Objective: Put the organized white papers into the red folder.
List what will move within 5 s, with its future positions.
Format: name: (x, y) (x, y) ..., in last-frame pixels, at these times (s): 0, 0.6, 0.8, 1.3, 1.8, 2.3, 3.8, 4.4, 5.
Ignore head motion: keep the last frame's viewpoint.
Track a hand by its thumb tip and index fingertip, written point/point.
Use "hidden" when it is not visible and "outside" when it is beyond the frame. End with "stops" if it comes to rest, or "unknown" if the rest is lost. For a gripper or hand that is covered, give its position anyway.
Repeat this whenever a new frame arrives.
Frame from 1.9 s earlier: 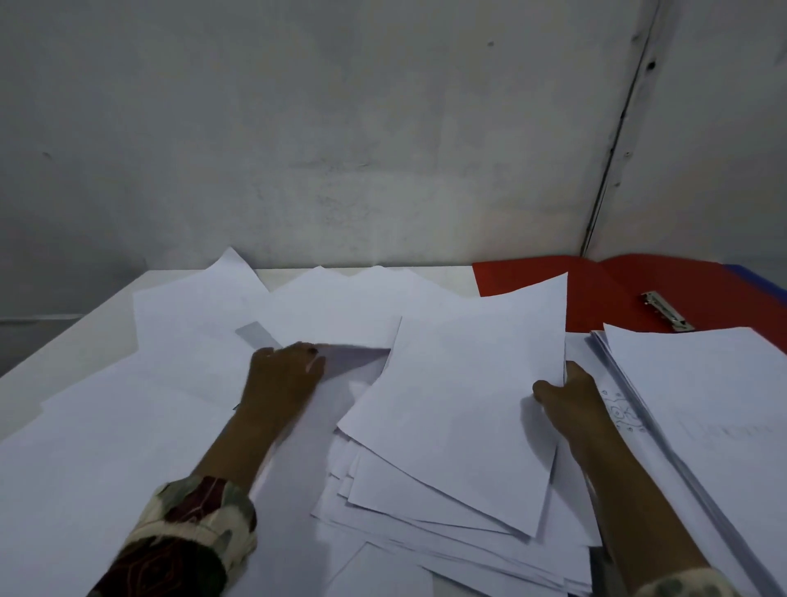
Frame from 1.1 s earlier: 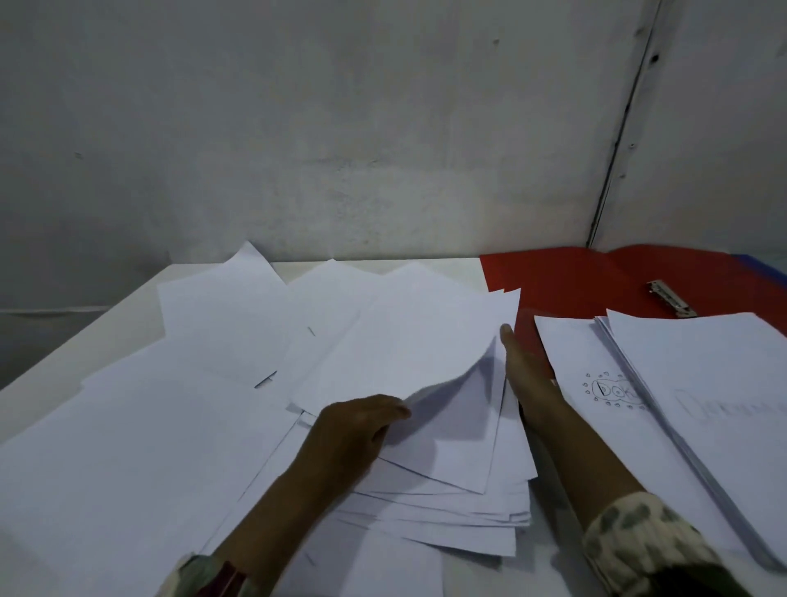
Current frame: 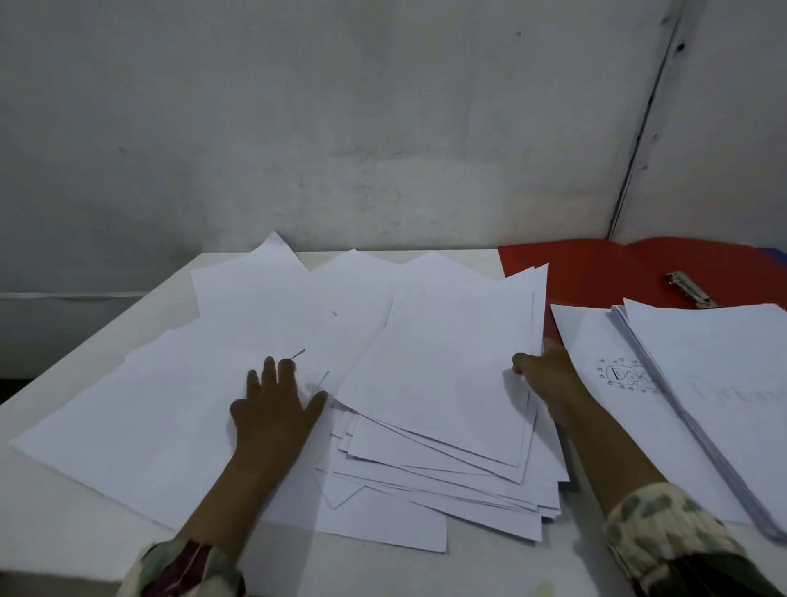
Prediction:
stack of blank white papers: (443, 394) (437, 395) (439, 394) (467, 428) (442, 413) (481, 426) (438, 435) (451, 419) (412, 439)
blank white sheet: (154, 431) (153, 425) (216, 402) (384, 364) (423, 388) hidden hidden hidden hidden
blank white sheet: hidden hidden hidden (301, 371) (301, 371) (301, 371) (352, 372) hidden hidden
blank white sheet: (350, 515) (350, 515) (350, 515) (350, 515) (350, 515) (350, 515) (350, 515) (350, 515) (267, 478)
left hand: (322, 387)/(292, 362) (281, 372)/(270, 338) (296, 338)/(293, 312) (440, 423)/(462, 388) (451, 425)/(453, 400) (311, 358)/(286, 336) (291, 371)/(295, 372) (330, 379)/(292, 361) (293, 386)/(286, 398)
right hand: (519, 364)/(519, 349) (516, 360)/(516, 344) (515, 363)/(511, 348) (513, 342)/(502, 341) (493, 372)/(494, 351) (543, 382)/(542, 363) (491, 370)/(492, 357) (510, 378)/(517, 358) (476, 391)/(478, 374)

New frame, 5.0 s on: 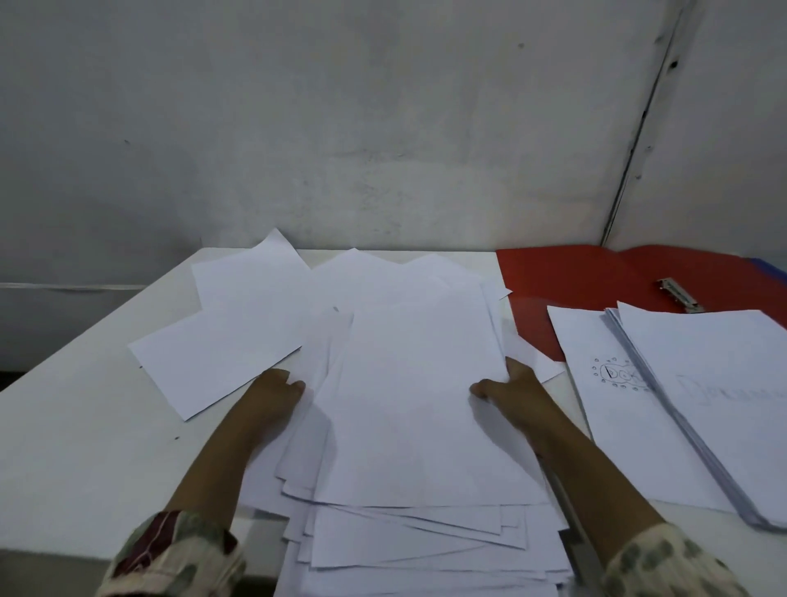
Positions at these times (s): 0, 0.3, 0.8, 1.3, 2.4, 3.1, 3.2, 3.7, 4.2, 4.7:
stack of blank white papers: (412, 431) (382, 420) (374, 415) (378, 402) (382, 427) (397, 380) (407, 381) (428, 376) (427, 374) (432, 388)
blank white sheet: (526, 351) (526, 351) (526, 351) (469, 340) (407, 347) hidden hidden hidden hidden hidden
blank white sheet: (221, 351) (221, 351) (221, 351) (221, 351) (221, 351) (221, 351) (221, 351) (221, 351) (228, 340) (352, 354)
left hand: (297, 378)/(289, 390) (296, 361)/(308, 388) (330, 387)/(324, 395) (317, 378)/(315, 364) (309, 346)/(298, 355) (339, 355)/(333, 334) (347, 354)/(344, 334) (305, 357)/(300, 353) (284, 333)/(289, 317) (405, 317)/(415, 308)
right hand: (476, 385)/(477, 370) (453, 375)/(465, 353) (414, 362)/(448, 339) (459, 328)/(497, 306) (479, 346)/(488, 334) (441, 340)/(449, 344) (443, 348)/(446, 348) (478, 345)/(489, 333) (477, 342)/(486, 332) (464, 322)/(464, 324)

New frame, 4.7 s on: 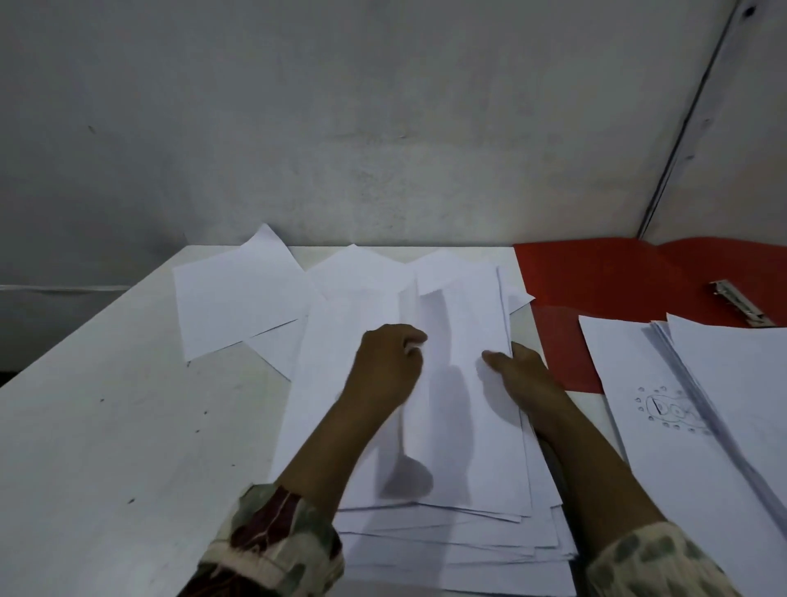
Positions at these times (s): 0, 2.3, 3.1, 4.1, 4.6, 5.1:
stack of blank white papers: (443, 425) (425, 400) (429, 418) (467, 403) (463, 413) (456, 440)
blank white sheet: (240, 293) (301, 312) (425, 389) hidden hidden hidden
blank white sheet: (332, 283) (332, 283) (332, 283) (310, 305) (334, 326) (433, 394)
left hand: (410, 343)/(422, 330) (344, 329)/(344, 342) (422, 445)/(420, 440) (283, 427)/(299, 390) (358, 343)/(354, 352) (489, 450)/(487, 433)
right hand: (482, 346)/(481, 344) (481, 345)/(478, 340) (492, 386)/(494, 366) (545, 380)/(563, 347) (538, 386)/(543, 356) (530, 346)/(530, 347)

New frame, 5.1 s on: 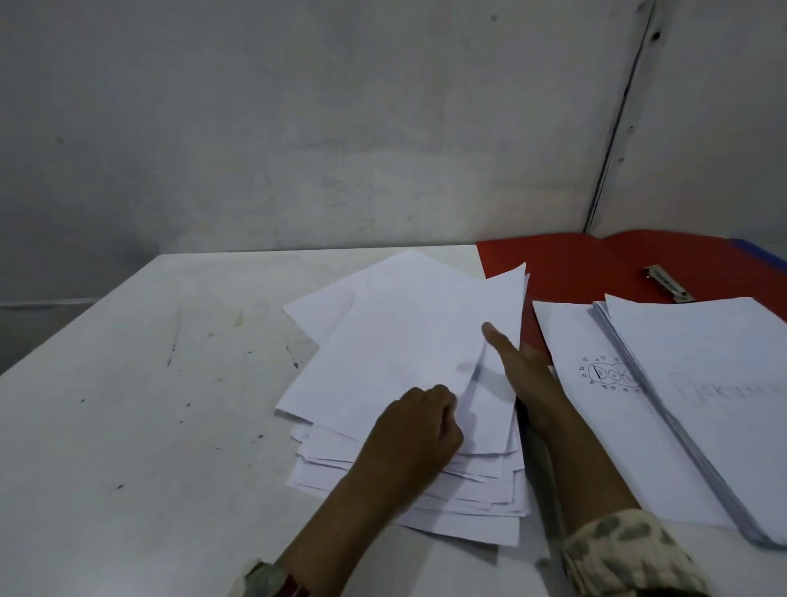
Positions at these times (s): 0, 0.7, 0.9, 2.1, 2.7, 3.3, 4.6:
stack of blank white papers: (424, 412) (428, 398) (429, 393) (433, 385) (443, 397) (431, 402) (413, 363)
blank white sheet: (338, 302) (338, 302) (338, 302) (324, 290) (249, 286) (314, 341) hidden
left hand: (449, 412)/(451, 402) (323, 350)/(302, 334) (328, 332)/(294, 314) (296, 322)/(267, 320) (216, 330)/(217, 320) (298, 370)/(295, 355) (321, 320)/(286, 330)
right hand: (484, 322)/(487, 326) (499, 368)/(499, 344) (499, 367)/(503, 340) (498, 363)/(506, 328) (510, 372)/(519, 338) (487, 369)/(488, 350) (466, 336)/(471, 309)

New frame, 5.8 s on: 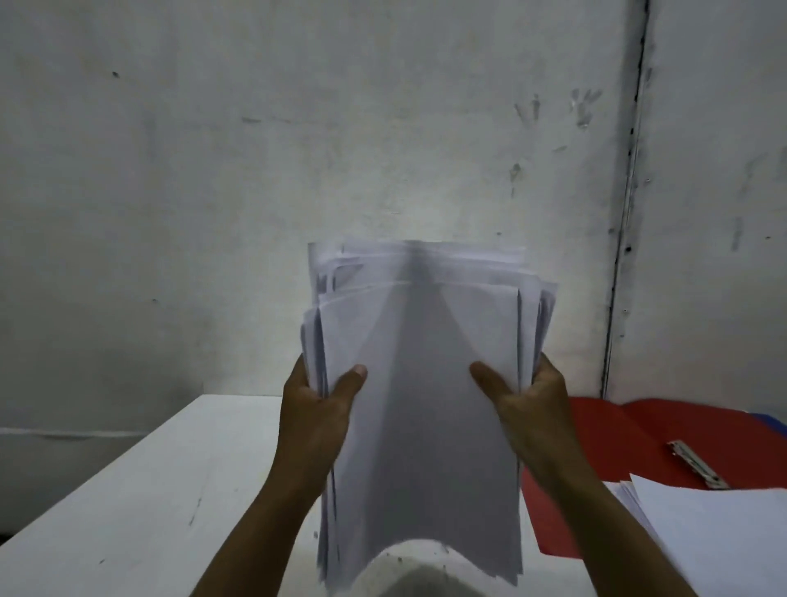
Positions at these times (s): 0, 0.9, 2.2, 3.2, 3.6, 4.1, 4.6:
stack of blank white papers: (421, 406) (420, 461) (422, 459) (428, 466) (433, 469) (434, 442) (438, 452)
left hand: (366, 360)/(339, 338) (362, 469)/(348, 427) (366, 422)/(339, 393) (366, 436)/(331, 396) (365, 442)/(342, 407) (369, 424)/(350, 410) (362, 467)/(353, 437)
right hand: (471, 360)/(492, 341) (472, 448)/(497, 410) (487, 400)/(492, 391) (488, 357)/(503, 309) (492, 360)/(522, 324) (501, 404)/(513, 385) (505, 438)/(510, 413)

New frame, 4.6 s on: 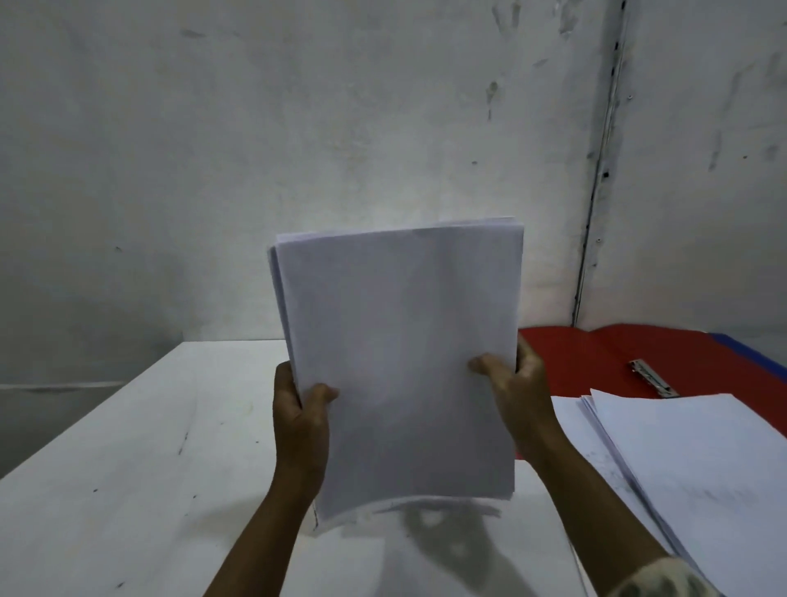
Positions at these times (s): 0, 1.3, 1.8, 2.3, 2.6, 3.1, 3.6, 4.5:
stack of blank white papers: (406, 372) (455, 397) (479, 454) (425, 487) (421, 490) stops
white sheet with decorated lettering: (596, 462) (596, 462) (596, 462) (596, 462) (640, 519) (646, 530) (667, 512) (527, 521)
left hand: (332, 387)/(322, 361) (382, 445)/(383, 427) (417, 443)/(399, 422) (361, 479)/(357, 457) (356, 482)/(354, 462) (488, 462)/(481, 440) (558, 451)/(552, 462) (414, 444)/(419, 466)
right hand: (470, 356)/(474, 332) (516, 426)/(517, 415) (543, 454)/(534, 435) (529, 467)/(531, 451) (568, 476)/(567, 454) (557, 453)/(575, 475) (568, 465)/(565, 472) (558, 463)/(572, 467)

